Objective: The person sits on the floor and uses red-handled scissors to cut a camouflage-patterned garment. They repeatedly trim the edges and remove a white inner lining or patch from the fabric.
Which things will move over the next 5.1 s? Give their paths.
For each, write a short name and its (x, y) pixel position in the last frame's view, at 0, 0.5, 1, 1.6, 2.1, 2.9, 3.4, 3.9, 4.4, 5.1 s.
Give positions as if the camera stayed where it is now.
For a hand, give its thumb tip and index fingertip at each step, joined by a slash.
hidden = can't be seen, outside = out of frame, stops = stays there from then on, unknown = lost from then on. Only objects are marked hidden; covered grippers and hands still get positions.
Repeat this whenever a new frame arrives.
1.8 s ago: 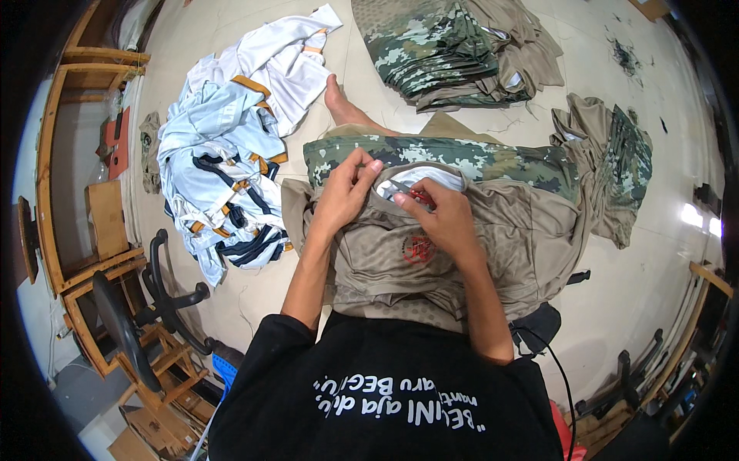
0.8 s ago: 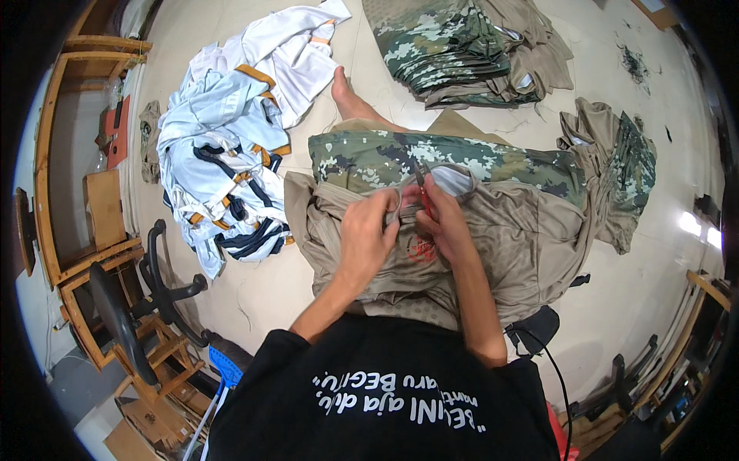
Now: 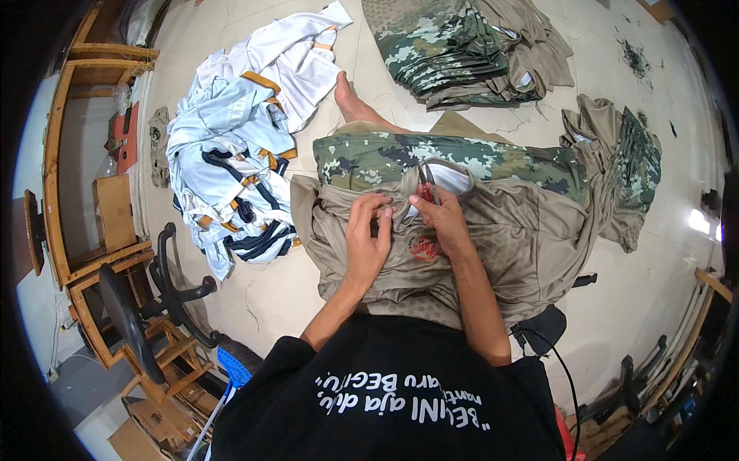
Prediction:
red-handled thread snips: (425, 188) (425, 186) (426, 187) (419, 203) (440, 201) (514, 291) (497, 316) (498, 318) (543, 252) (561, 268)
left hand: (392, 213)/(389, 203) (392, 192)/(391, 190) (395, 192)/(392, 197) (382, 184)/(383, 189) (367, 164)/(367, 159) (349, 269)/(339, 259) (361, 282)/(353, 277) (401, 292)/(385, 261) (489, 339)/(510, 317) (332, 215)/(325, 206)
right hand: (411, 199)/(414, 198) (411, 197)/(414, 196) (411, 198)/(413, 196) (411, 210)/(429, 198) (434, 202)/(447, 195) (508, 286)/(514, 291) (496, 311)/(499, 315) (486, 310)/(501, 320) (535, 248)/(535, 250) (547, 259)/(560, 272)

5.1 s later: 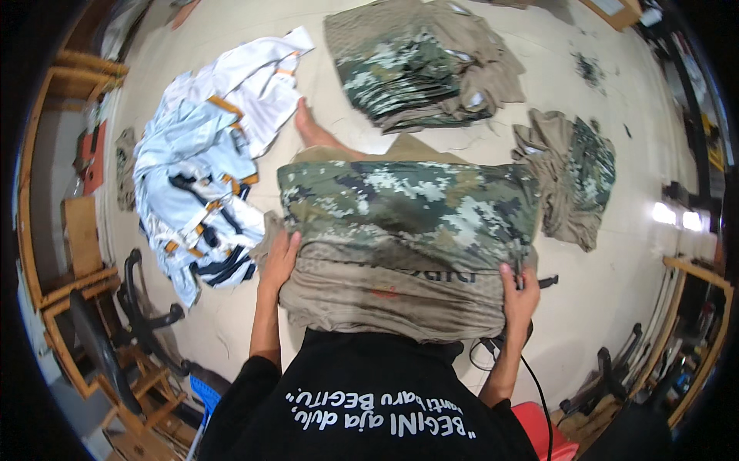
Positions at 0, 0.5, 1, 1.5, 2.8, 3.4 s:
red-handled thread snips: (520, 274) (513, 303) (517, 280) (513, 266) (535, 264) (502, 262)
tan and green camouflage shirt: (404, 244) (403, 276) stops
left hand: (295, 237)/(288, 229) (297, 268)/(278, 250) (502, 224)/(499, 211) (487, 226)/(497, 217) (496, 227)/(496, 239) (500, 236)/(503, 241)
right hand: (505, 267)/(519, 278) (498, 300)/(513, 311) (508, 259)/(504, 282) (500, 252)/(508, 253) (530, 252)/(515, 257) (520, 255)/(493, 274)

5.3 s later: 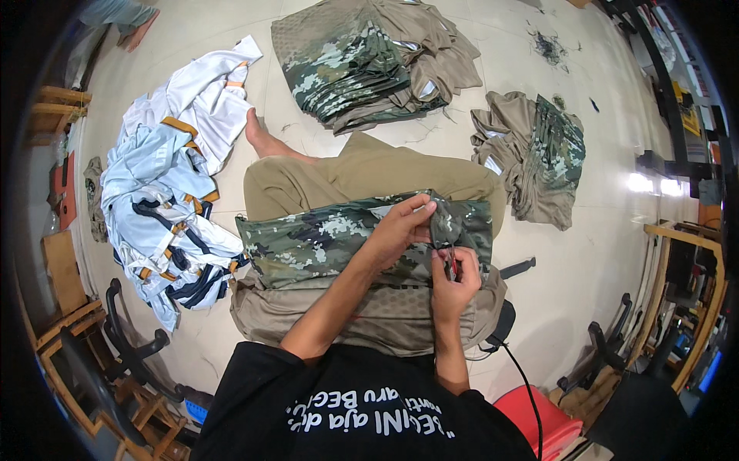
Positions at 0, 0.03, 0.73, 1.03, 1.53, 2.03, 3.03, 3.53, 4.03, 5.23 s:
red-handled thread snips: (451, 263) (452, 264) (543, 236) (568, 248) (514, 228) (303, 223) (269, 209) (281, 242) (281, 242) (306, 272)
tan and green camouflage shirt: (364, 275) (364, 277) (377, 277) (378, 277) (361, 274) (353, 271) (349, 276) (345, 277) (345, 276) (345, 269)
left hand: (434, 205)/(439, 211) (434, 205)/(439, 211) (336, 284)/(326, 284) (293, 300)/(283, 294) (269, 276)/(248, 285) (257, 269)/(245, 259) (264, 246)/(264, 245) (246, 234)/(249, 241) (251, 236)/(256, 243) (173, 115)/(181, 118)
right hand: (438, 255)/(449, 252) (439, 255)/(449, 253) (530, 231)/(536, 225) (557, 238)/(564, 236) (483, 222)/(486, 211) (292, 228)/(292, 216) (247, 226)/(254, 228) (271, 252)/(281, 242) (273, 256)/(280, 245) (296, 289)/(298, 274)

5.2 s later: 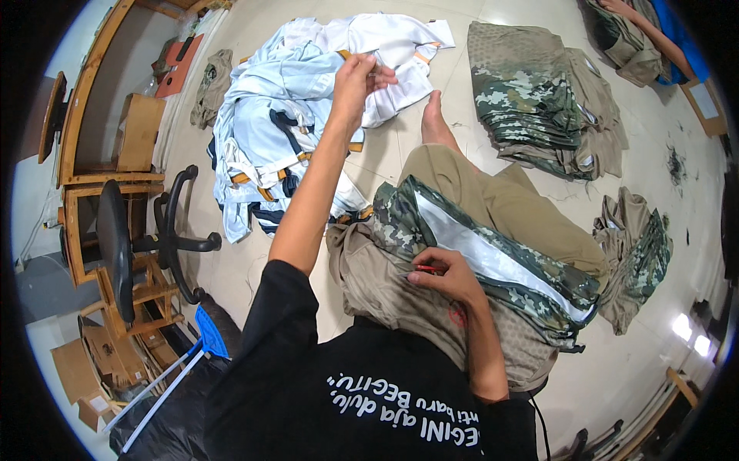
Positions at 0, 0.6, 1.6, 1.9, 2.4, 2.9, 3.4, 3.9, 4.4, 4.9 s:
red-handled thread snips: (427, 269) (427, 264) (465, 214) (455, 222) (441, 225) (455, 219) (453, 235) (445, 236) (443, 234) (458, 238)
left hand: (373, 57)/(379, 64) (463, 125)/(461, 123) (423, 228)/(414, 221) (429, 244)/(423, 237) (415, 214)/(415, 214) (404, 207)/(410, 213) (406, 209)/(413, 216) (409, 212)/(415, 218) (410, 213)/(414, 220) (412, 207)/(413, 215)
right hand: (411, 279)/(416, 266) (412, 273)/(416, 265) (454, 206)/(434, 210) (432, 221)/(429, 217) (424, 228)/(423, 225) (435, 220)/(433, 222) (450, 241)/(461, 229) (445, 241)/(450, 231) (445, 241)/(452, 230) (455, 246)/(465, 234)

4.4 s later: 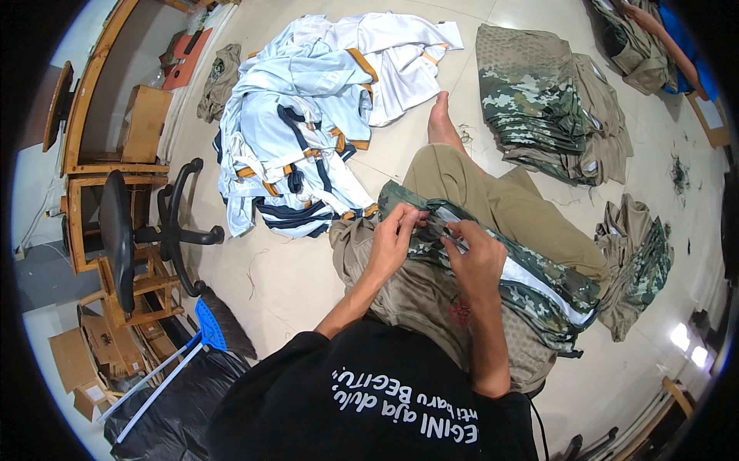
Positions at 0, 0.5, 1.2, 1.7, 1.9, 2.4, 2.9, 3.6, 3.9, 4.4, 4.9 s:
red-handled thread snips: (447, 234) (461, 238) (487, 244) (463, 251) (453, 246) (443, 240) (467, 239) (463, 225) (452, 215) (458, 231) (453, 226)
left hand: (414, 212)/(418, 219) (417, 205)/(417, 214) (433, 141)/(427, 135) (420, 223)/(419, 214) (418, 220)/(417, 215) (419, 221)/(415, 219) (421, 132)/(419, 121) (433, 200)/(422, 207) (436, 195)/(424, 204) (435, 188)/(425, 196) (439, 188)/(427, 198)
right hand: (448, 241)/(456, 230) (457, 246)/(469, 234) (469, 245)/(482, 234) (455, 253)/(466, 239) (449, 253)/(458, 241) (439, 247)/(447, 236) (451, 234)/(461, 227) (443, 221)/(446, 219) (443, 208)/(453, 203) (450, 236)/(462, 222) (444, 233)/(454, 221)

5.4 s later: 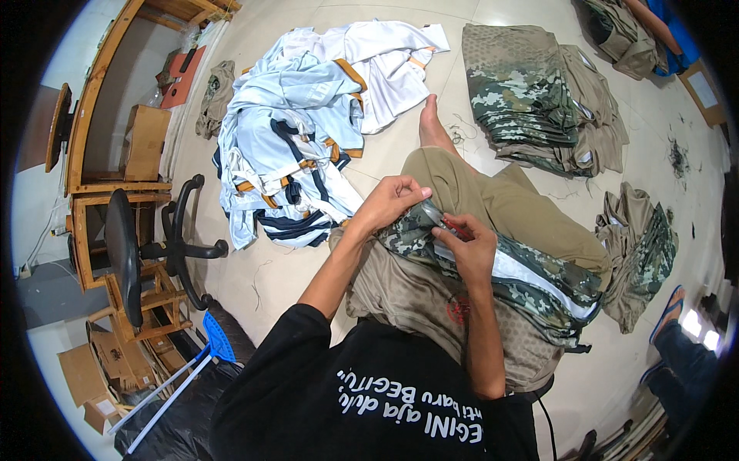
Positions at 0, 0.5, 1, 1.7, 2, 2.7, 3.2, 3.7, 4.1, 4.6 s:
red-handled thread snips: (446, 225) (476, 214) (484, 215) (436, 227) (424, 233) (433, 234) (430, 233) (433, 229) (434, 233) (441, 225)
left hand: (431, 192)/(421, 202) (428, 189)/(413, 188) (373, 222)/(379, 202) (376, 212)/(381, 198) (381, 211)/(383, 197) (385, 216)/(388, 200) stops
right hand: (438, 231)/(446, 221) (466, 210)/(466, 212) (471, 198)/(449, 198) (416, 225)/(423, 217) (410, 244)/(420, 225) (417, 242)/(426, 225) (418, 244)/(426, 226) (419, 242)/(428, 227) (417, 243)/(425, 229) (426, 231)/(433, 223)

